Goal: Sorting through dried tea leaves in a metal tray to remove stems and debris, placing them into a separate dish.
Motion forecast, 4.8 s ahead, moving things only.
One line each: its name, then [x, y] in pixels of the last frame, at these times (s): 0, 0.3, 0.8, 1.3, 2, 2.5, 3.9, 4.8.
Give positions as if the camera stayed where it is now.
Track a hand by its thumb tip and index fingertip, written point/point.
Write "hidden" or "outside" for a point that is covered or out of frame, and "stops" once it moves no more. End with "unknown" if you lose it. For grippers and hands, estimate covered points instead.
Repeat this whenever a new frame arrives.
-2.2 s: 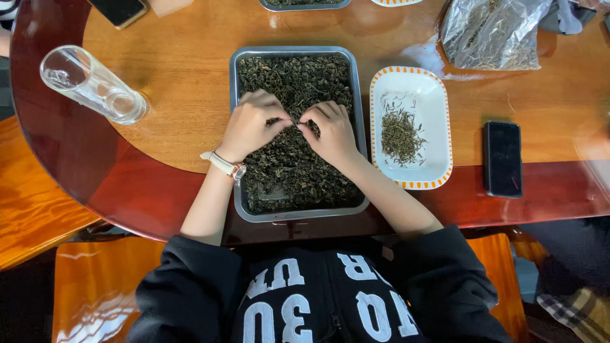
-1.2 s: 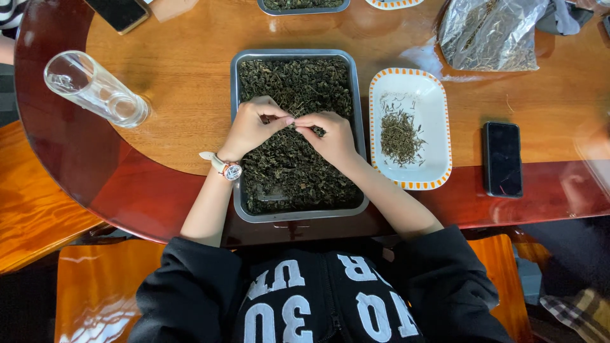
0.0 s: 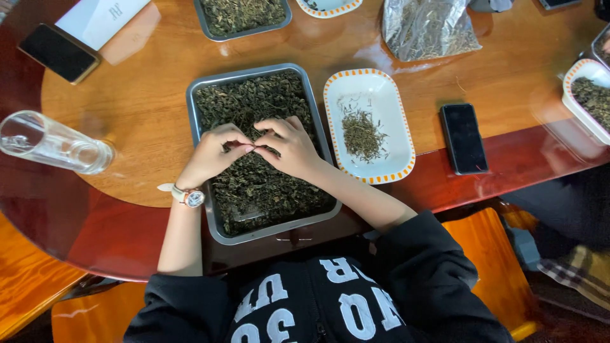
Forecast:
left hand: [251, 149]/[251, 146] [253, 149]/[254, 146] [243, 143]/[244, 138] [245, 189]/[239, 160] [245, 165]/[244, 158] [246, 152]/[251, 135] [232, 132]/[236, 126] [257, 139]/[256, 136]
right hand: [255, 145]/[258, 145] [258, 145]/[263, 149] [284, 135]/[286, 142] [358, 148]/[357, 141] [291, 170]/[289, 160] [279, 153]/[264, 118] [272, 135]/[271, 137] [249, 131]/[254, 132]

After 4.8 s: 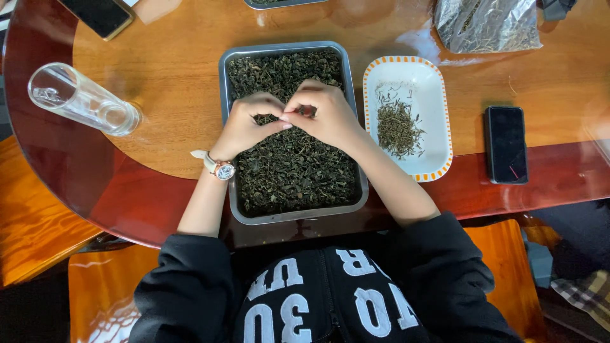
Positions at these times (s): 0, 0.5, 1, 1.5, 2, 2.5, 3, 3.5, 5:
left hand: [289, 122]/[290, 119] [271, 98]/[274, 101] [267, 96]/[270, 97] [272, 100]/[275, 101] [282, 112]/[284, 112] [283, 112]/[285, 112] [278, 108]/[282, 107] [284, 118]/[285, 114] [287, 138]/[286, 137]
right hand: [283, 113]/[289, 115] [293, 129]/[292, 130] [292, 131]/[289, 130] [303, 123]/[293, 117] [293, 121]/[291, 116] [288, 115]/[287, 110] [289, 109]/[286, 105] [286, 112]/[284, 107] [351, 135]/[342, 109]

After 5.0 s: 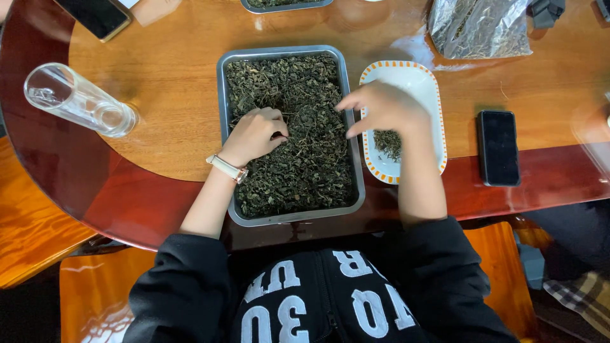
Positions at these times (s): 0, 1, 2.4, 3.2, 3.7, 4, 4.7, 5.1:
left hand: [284, 139]/[283, 138] [277, 132]/[278, 130] [274, 130]/[283, 127] [281, 136]/[284, 132] [277, 133]/[284, 131] [276, 130]/[281, 131] stops
right hand: [348, 136]/[339, 111] [310, 140]/[304, 136] [333, 166]/[322, 157] [314, 144]/[315, 145] [314, 145]/[312, 137] [332, 79]/[328, 68] [349, 18]/outside [350, 21]/[347, 14]

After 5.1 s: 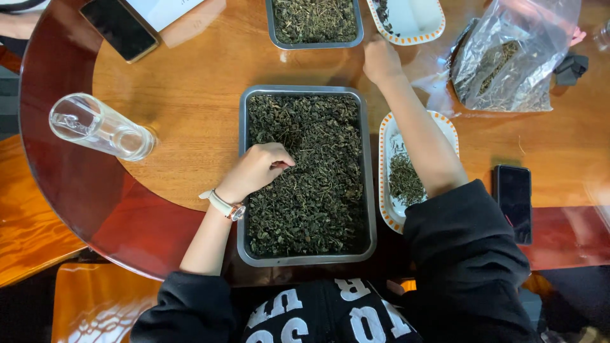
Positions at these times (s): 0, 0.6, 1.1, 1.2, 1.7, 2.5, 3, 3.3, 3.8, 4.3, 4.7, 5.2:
left hand: [286, 166]/[292, 168] [285, 168]/[290, 168] [285, 167]/[293, 168] [285, 167]/[292, 168] [285, 169]/[293, 171] [296, 181]/[302, 180] [292, 175]/[297, 171] [292, 181]/[299, 181] [289, 186]/[291, 183] [278, 163]/[282, 160] [270, 178]/[271, 166] [278, 168]/[280, 164]
right hand: [373, 56]/[370, 49] [362, 38]/[359, 6] [371, 73]/[377, 38] [386, 66]/[379, 55] [396, 88]/[393, 84] [401, 180]/[399, 176] [323, 191]/[320, 190] [314, 182]/[314, 183] [312, 172]/[310, 171] [309, 173]/[308, 174] stops

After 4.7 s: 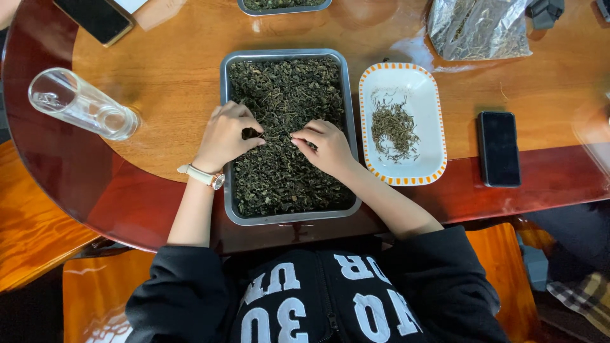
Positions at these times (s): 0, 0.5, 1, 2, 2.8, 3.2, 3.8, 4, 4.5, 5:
left hand: [260, 145]/[259, 133] [266, 131]/[267, 127] [277, 141]/[284, 137] [285, 142]/[288, 141] [249, 143]/[248, 139] [245, 151]/[249, 147] [270, 150]/[272, 147] [278, 156]/[280, 154] [266, 153]/[267, 148] [252, 159]/[253, 153]
right hand: [296, 136]/[295, 138] [295, 138]/[293, 139] [293, 139]/[289, 139] [292, 139]/[294, 140] [389, 115]/[391, 116] [321, 124]/[320, 110] [288, 156]/[282, 151] [286, 158]/[283, 161] [291, 154]/[295, 162] [291, 154]/[291, 163]

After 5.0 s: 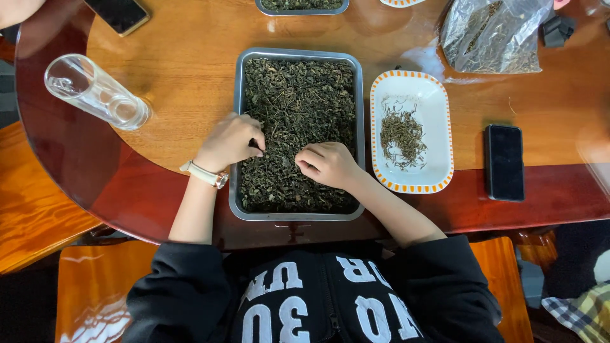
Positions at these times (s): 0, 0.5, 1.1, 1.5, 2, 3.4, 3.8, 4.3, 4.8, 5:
handful of dried tea leaves: hidden hidden hidden hidden hidden hidden [300, 155] [305, 141] hidden hidden
left hand: [261, 156]/[263, 151] [276, 149]/[282, 146] [296, 164]/[302, 131] [299, 160]/[296, 141] [301, 160]/[293, 147] [275, 144]/[267, 123] [284, 165]/[296, 138] [289, 143]/[296, 134] [280, 137]/[290, 129] [274, 134]/[288, 127]
right hand: [301, 155]/[301, 164] [299, 152]/[294, 152] [298, 161]/[295, 147] [301, 157]/[301, 142] [301, 156]/[300, 149] [324, 152]/[323, 128] [312, 170]/[304, 136] [318, 145]/[312, 127] [319, 136]/[310, 130] [306, 154]/[304, 148]

